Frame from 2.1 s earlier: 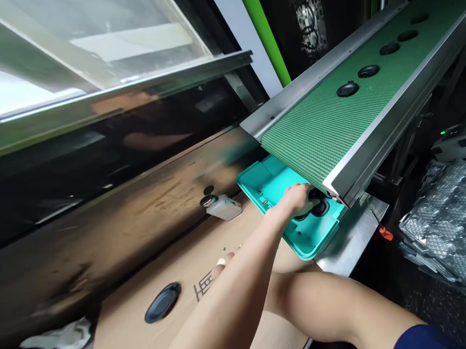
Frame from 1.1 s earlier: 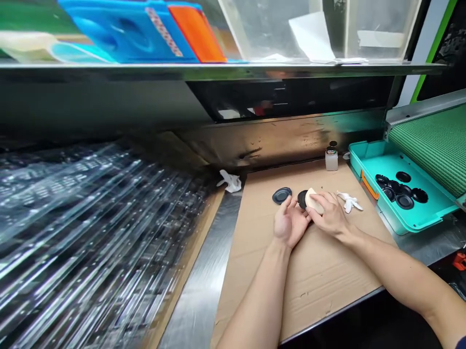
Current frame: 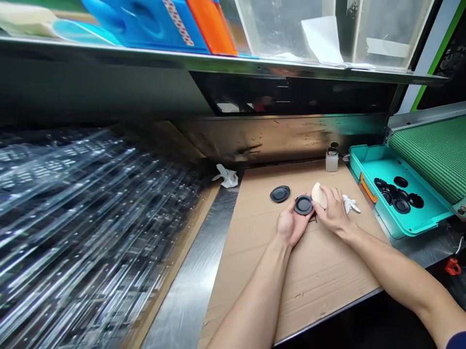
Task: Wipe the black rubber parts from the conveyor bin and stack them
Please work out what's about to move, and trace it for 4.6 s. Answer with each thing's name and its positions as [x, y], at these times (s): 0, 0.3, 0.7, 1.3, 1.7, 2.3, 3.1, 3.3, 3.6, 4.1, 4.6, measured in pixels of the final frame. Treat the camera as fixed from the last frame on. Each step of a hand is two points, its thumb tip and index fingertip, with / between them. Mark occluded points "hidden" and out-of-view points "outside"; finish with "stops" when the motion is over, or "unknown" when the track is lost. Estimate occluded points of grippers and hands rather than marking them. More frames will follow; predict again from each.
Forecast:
black round rubber cap: [304, 205] [299, 203] [305, 205] [303, 211] [306, 207] [300, 205] [303, 204] [290, 202] [294, 203] [306, 205] [302, 209]
cream half-round sponge: [318, 195] [311, 210] [317, 210] [312, 204] [323, 200] [316, 205] [325, 198] [333, 199] stops
small white cloth: [350, 204] [350, 204] [350, 204] [350, 204] [350, 204] [350, 204] [350, 204] [345, 198] [337, 189] [314, 233] [324, 199]
left hand: [294, 197]/[303, 193] [292, 196]/[304, 194] [298, 197]/[310, 195] [300, 200]/[310, 196] [298, 200]/[308, 196] [296, 199]/[307, 193] [293, 199]/[305, 195] [279, 198]/[293, 192] [284, 198]/[298, 193] [301, 200]/[312, 196] [295, 199]/[312, 199]
right hand: [314, 201]/[317, 186] [306, 219]/[306, 201] [311, 209]/[307, 203] [309, 203]/[309, 196] [312, 202]/[314, 195] [309, 203]/[314, 198] [311, 202]/[315, 195] [329, 191]/[331, 189] [336, 188]/[334, 191] [308, 208]/[307, 209] [322, 191]/[321, 190]

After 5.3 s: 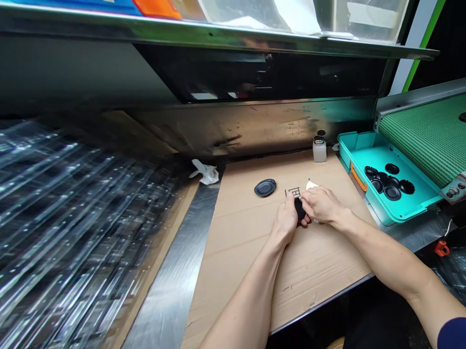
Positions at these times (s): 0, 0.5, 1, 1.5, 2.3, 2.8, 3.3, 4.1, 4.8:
black round rubber cap: [299, 208] [302, 206] [291, 205] [279, 199] [287, 198] [285, 198] stops
cream half-round sponge: [311, 185] [311, 185] [311, 185] [311, 185] [291, 195] [261, 204] [297, 190] [311, 191] [316, 191]
small white cloth: [310, 194] [309, 197] [314, 204] [326, 190] [335, 192] [340, 193] stops
left hand: [293, 190]/[308, 210] [294, 192]/[309, 212] [284, 192]/[302, 196] [268, 187]/[291, 186] [305, 200]/[280, 178] [278, 186]/[286, 184] [272, 191]/[286, 187] [287, 188]/[284, 186] [277, 198]/[283, 188]
right hand: [302, 200]/[304, 205] [302, 200]/[305, 205] [307, 192]/[307, 197] [325, 178]/[323, 181] [317, 185]/[317, 178] [291, 198]/[291, 190] [299, 201]/[297, 195] [307, 197]/[308, 193] [307, 197]/[308, 191]

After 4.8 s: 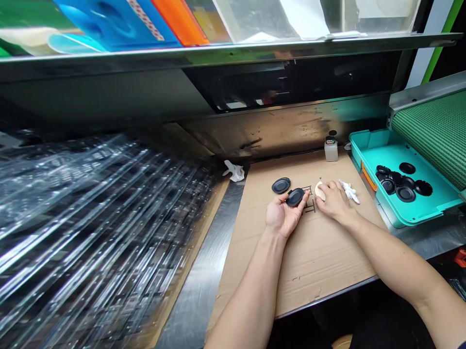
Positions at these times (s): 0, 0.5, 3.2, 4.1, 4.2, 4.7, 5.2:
black round rubber cap: [295, 198] [284, 191] [268, 179] stops
black round rubber cap: hidden hidden [333, 176] [297, 195] [303, 188] [289, 189] [292, 198]
cream half-round sponge: [320, 191] [322, 191] hidden [292, 193] [289, 196] [294, 195] [296, 196]
left hand: [290, 195]/[295, 187] [283, 188]/[282, 179] [332, 181]/[330, 167] [292, 186]/[304, 181] [294, 186]/[309, 181] [279, 185]/[292, 178] [286, 187]/[290, 191]
right hand: [318, 196]/[319, 190] [318, 196]/[319, 191] [311, 201]/[314, 194] [303, 199]/[301, 190] [298, 202]/[296, 192] [300, 206]/[300, 197] [301, 207]/[298, 199]

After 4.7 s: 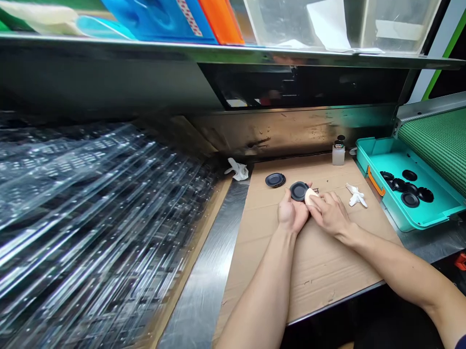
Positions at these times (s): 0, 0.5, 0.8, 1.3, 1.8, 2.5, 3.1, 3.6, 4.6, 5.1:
black round rubber cap: [299, 191] [303, 199] [309, 198] [311, 199] [313, 201] [306, 204] [303, 194] [308, 200] [320, 210] [319, 213]
cream half-round sponge: [311, 196] [314, 197] [322, 189] [326, 187] [323, 186] [317, 198] [331, 190] stops
small white cloth: [356, 196] [356, 196] [356, 196] [356, 196] [356, 196] [356, 196] [342, 179] [327, 195] [320, 198] [320, 201]
left hand: [289, 187]/[302, 180] [296, 188]/[301, 192] [306, 191]/[312, 184] [304, 189]/[312, 182] [307, 192]/[319, 188] [303, 191]/[314, 187] [295, 188]/[305, 180] [301, 192]/[320, 193] [318, 192]/[327, 208] [318, 193]/[327, 206]
right hand: [310, 207]/[309, 199] [311, 209]/[307, 201] [312, 202]/[311, 197] [314, 200]/[314, 192] [315, 196]/[316, 192] [313, 200]/[317, 188] [343, 182]/[342, 183] [326, 189]/[322, 190] [322, 203]/[324, 207] [322, 202]/[323, 207]

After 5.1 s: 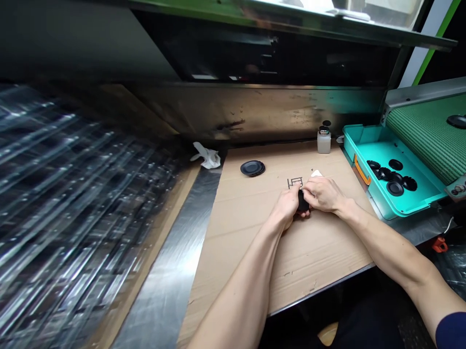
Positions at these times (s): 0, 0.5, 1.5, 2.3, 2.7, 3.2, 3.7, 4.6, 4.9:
black round rubber cap: [302, 202] [302, 202] [285, 189] [304, 198] [304, 201] [305, 203] [283, 190] [281, 185] [281, 183]
small white cloth: [303, 190] [303, 190] [311, 190] [314, 208] [315, 209] [315, 211] [316, 193] [336, 175] [335, 176]
left hand: [301, 181]/[310, 195] [301, 180]/[310, 194] [280, 183]/[298, 183] [297, 181]/[313, 188] [299, 182]/[312, 189] [299, 183]/[311, 189] [282, 184]/[298, 182] [272, 180]/[290, 176] [269, 175]/[283, 168]
right hand: [305, 190]/[307, 196] [305, 190]/[308, 196] [306, 180]/[304, 178] [305, 191]/[308, 196] [305, 191]/[308, 196] [305, 191]/[310, 197] [313, 176]/[313, 184] [335, 168]/[335, 170] [336, 172]/[335, 168]

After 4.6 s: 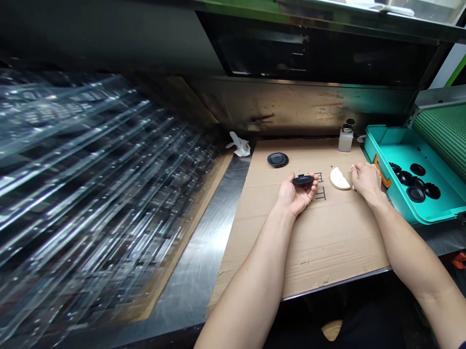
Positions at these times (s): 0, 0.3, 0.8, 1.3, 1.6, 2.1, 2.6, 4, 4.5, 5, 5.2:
black round rubber cap: [303, 180] [303, 178] [319, 179] [317, 183] [315, 183] [310, 182] [310, 185] [296, 205] hidden hidden hidden
black round rubber cap: outside outside outside outside outside outside outside outside outside [454, 130] [343, 163]
cream half-round sponge: [339, 178] [339, 178] [339, 178] [339, 178] [339, 178] [333, 168] [333, 169] [344, 171] [350, 173] [356, 174] [358, 174]
small white cloth: [354, 175] [353, 177] [312, 186] [319, 181] [336, 182] [361, 183] stops
left hand: [294, 175]/[312, 173] [293, 169]/[306, 164] [312, 174]/[322, 170] [310, 175]/[321, 174] [306, 173]/[320, 173] [301, 174]/[313, 170] [303, 174]/[315, 171] [298, 191]/[295, 199] [397, 161]/[391, 148] [453, 127]/[436, 127] [337, 151]/[340, 152]
right hand: [354, 169]/[354, 171] [355, 172]/[354, 169] [316, 186]/[312, 187] [320, 185]/[317, 187] [348, 171]/[346, 173] [325, 183]/[322, 177] [327, 184]/[324, 180] [332, 181]/[331, 178] unknown

